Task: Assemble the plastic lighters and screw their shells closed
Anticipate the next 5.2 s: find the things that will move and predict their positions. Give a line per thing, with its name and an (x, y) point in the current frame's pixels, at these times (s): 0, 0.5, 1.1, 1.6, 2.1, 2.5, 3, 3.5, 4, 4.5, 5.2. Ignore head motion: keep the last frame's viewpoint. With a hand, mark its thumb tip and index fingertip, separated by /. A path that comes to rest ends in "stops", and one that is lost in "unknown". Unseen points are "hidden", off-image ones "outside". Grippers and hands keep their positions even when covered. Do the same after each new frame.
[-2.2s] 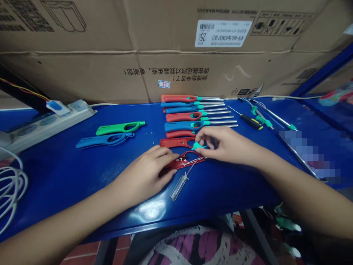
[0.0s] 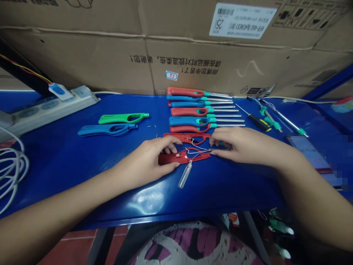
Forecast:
red lighter shell half: (184, 157) (178, 164) (178, 167) (189, 156) (186, 154) (179, 166) stops
clear gas tank: (185, 175) (185, 175) (185, 175) (188, 171) (181, 161) (165, 147) (175, 146) hidden hidden hidden hidden
metal nozzle tube with teal tip and wires: (220, 149) (234, 150) (234, 150) (234, 150) (246, 147) (218, 151) (219, 147) (220, 152) (217, 158) (236, 152) (224, 155)
small black piezo igniter: (190, 141) (190, 141) (190, 141) (190, 141) (190, 141) (190, 141) (183, 140) (176, 140) (180, 150) (182, 155) (184, 160)
left hand: (178, 163)/(183, 146) (182, 168)/(187, 152) (184, 169)/(189, 154) (195, 181)/(181, 169) (182, 166)/(180, 165) (165, 148)/(162, 148) (181, 164)/(182, 154) (184, 149)/(187, 146) (182, 156)/(190, 150) (182, 158)/(191, 153) (183, 164)/(194, 163)
right hand: (215, 151)/(214, 148) (184, 161)/(184, 161) (184, 161)/(185, 163) (207, 139)/(208, 140) (197, 160)/(197, 162) (205, 161)/(204, 158) (213, 149)/(215, 149) (200, 154)/(199, 150) (193, 160)/(190, 159) (189, 164)/(191, 164) (190, 158)/(197, 163)

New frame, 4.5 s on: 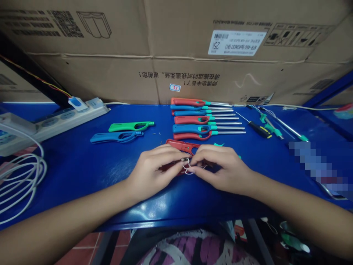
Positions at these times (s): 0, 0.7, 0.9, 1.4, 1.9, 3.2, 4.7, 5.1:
metal nozzle tube with teal tip and wires: (234, 158) (223, 161) (220, 161) (229, 158) (239, 155) hidden hidden hidden
left hand: (185, 164)/(193, 159) (186, 169)/(196, 168) (189, 164)/(192, 154) (190, 159)/(187, 170) (190, 166)/(191, 169) (185, 158)/(187, 163) (185, 156)/(189, 154) (184, 156)/(188, 153)
right hand: (191, 169)/(193, 169) (192, 163)/(199, 168) (197, 160)/(199, 165) (194, 170)/(197, 169) (194, 170)/(193, 169) (196, 163)/(191, 163) (197, 169)/(197, 167) (197, 164)/(197, 163)

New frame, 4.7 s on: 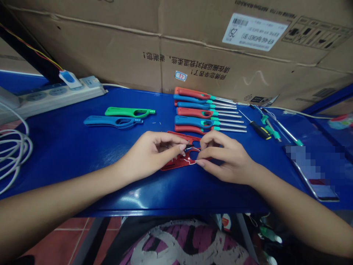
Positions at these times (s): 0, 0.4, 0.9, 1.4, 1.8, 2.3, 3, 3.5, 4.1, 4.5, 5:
small black piezo igniter: (188, 147) (187, 148) (187, 147) (187, 146) (188, 147) (192, 151) (193, 154) (190, 152) (187, 155) (188, 154) hidden
left hand: (188, 148)/(191, 147) (186, 148)/(190, 146) (185, 148)/(191, 145) (186, 147)/(191, 144) (186, 147)/(190, 145) (188, 151)/(193, 150) (192, 156)/(195, 151) (185, 156)/(192, 155) (185, 156)/(186, 160) (184, 155)/(189, 155) (183, 157)/(188, 155)
right hand: (198, 162)/(198, 161) (199, 157)/(199, 156) (200, 151)/(201, 149) (197, 166)/(198, 165) (198, 158)/(199, 156) (196, 154)/(197, 152) (199, 155)/(196, 156) (197, 157)/(193, 159) (195, 158)/(194, 161) (195, 156)/(196, 157) (196, 157)/(195, 158)

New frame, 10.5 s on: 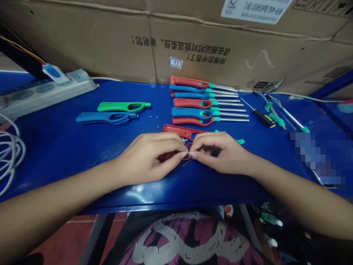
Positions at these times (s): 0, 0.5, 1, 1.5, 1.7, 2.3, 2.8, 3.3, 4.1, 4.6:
left hand: (183, 156)/(189, 157) (184, 155)/(190, 156) (186, 157)/(190, 160) (184, 157)/(189, 159) (183, 157)/(189, 160) (183, 160)/(188, 162) (183, 162)/(188, 155) (179, 160)/(187, 165) (183, 160)/(184, 156) (182, 159)/(185, 162)
right hand: (190, 155)/(191, 159) (191, 156)/(192, 159) (192, 157)/(189, 160) (193, 158)/(190, 161) (193, 159)/(191, 161) (193, 161)/(192, 163) (194, 160)/(193, 163) (193, 166)/(192, 170) (193, 160)/(189, 162) (191, 161)/(192, 164)

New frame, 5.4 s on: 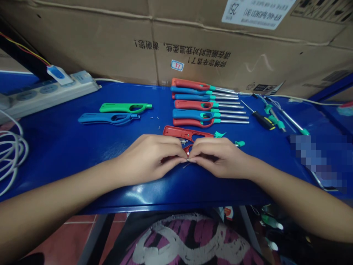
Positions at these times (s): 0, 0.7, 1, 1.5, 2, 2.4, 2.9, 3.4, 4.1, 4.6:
metal nozzle tube with teal tip and wires: (237, 144) (237, 146) (241, 145) (243, 144) (243, 144) (244, 144) (232, 153) (220, 162) (232, 173) (232, 172)
small black piezo igniter: hidden hidden (181, 154) (182, 153) (185, 153) (186, 154) (188, 149) (187, 148) (191, 146) (190, 143)
left hand: (184, 160)/(187, 163) (182, 161)/(183, 163) (181, 166)/(182, 151) (181, 158)/(187, 158) (187, 152)/(186, 145) (189, 154)/(188, 155) (188, 149)/(192, 149) (188, 152)/(194, 144) (188, 149)/(194, 145) (188, 146)/(194, 141)
right hand: (192, 161)/(192, 165) (192, 162)/(192, 165) (194, 155)/(195, 158) (194, 153)/(193, 153) (197, 153)/(197, 152) (194, 153)/(194, 149) (196, 146)/(199, 153) (196, 145)/(196, 143) (197, 151)/(195, 145) (200, 144)/(195, 143)

